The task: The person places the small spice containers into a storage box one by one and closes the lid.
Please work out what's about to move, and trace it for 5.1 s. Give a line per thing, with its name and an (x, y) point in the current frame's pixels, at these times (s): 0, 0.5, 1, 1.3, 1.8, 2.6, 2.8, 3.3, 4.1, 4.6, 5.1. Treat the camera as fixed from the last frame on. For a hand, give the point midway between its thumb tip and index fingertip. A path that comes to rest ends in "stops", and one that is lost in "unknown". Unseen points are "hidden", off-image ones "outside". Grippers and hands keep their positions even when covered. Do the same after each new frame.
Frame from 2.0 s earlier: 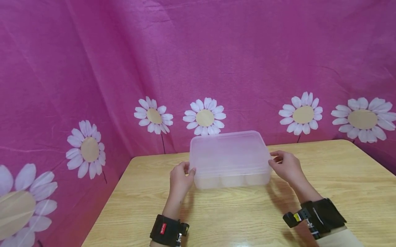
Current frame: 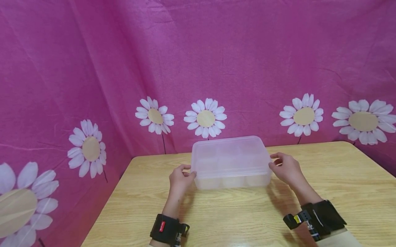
right hand: (269, 159) (269, 159) (269, 159) (269, 159) (266, 162) (266, 169) stops

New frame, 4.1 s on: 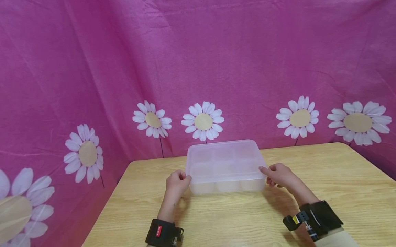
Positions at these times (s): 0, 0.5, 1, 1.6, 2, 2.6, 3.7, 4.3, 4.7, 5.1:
left hand: (190, 176) (190, 176) (190, 175) (188, 175) (189, 175) (190, 177) (199, 181) stops
right hand: (263, 172) (263, 171) (264, 170) (264, 170) (264, 171) (265, 179) (256, 150) (253, 147) stops

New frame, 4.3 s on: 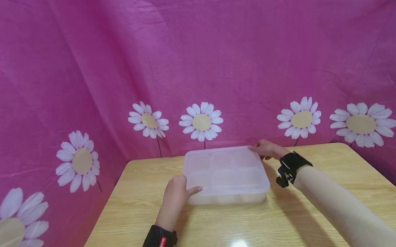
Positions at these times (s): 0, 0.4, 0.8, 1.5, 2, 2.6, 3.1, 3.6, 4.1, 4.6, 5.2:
translucent plastic storage box lid: (225, 170) (226, 169) (224, 167) (222, 165) (223, 168) (225, 172) (226, 180) (225, 177) (225, 176) (227, 173) (227, 170)
left hand: (197, 186) (198, 186) (197, 186) (198, 187) (198, 186) (194, 178) (190, 157) (192, 155) (192, 156) (192, 155) (198, 155)

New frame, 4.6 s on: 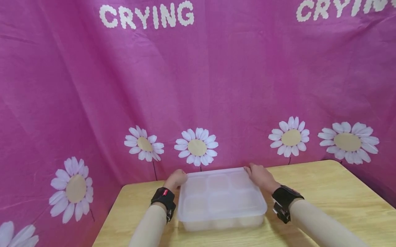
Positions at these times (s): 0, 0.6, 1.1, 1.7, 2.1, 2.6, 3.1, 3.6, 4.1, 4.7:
translucent plastic storage box lid: (221, 193) (221, 190) (225, 196) (222, 204) stops
left hand: (188, 175) (194, 174) (194, 174) (200, 194) (200, 213) (200, 207) stops
right hand: (247, 167) (248, 168) (249, 168) (252, 176) (257, 203) (254, 196) (253, 190) (252, 187) stops

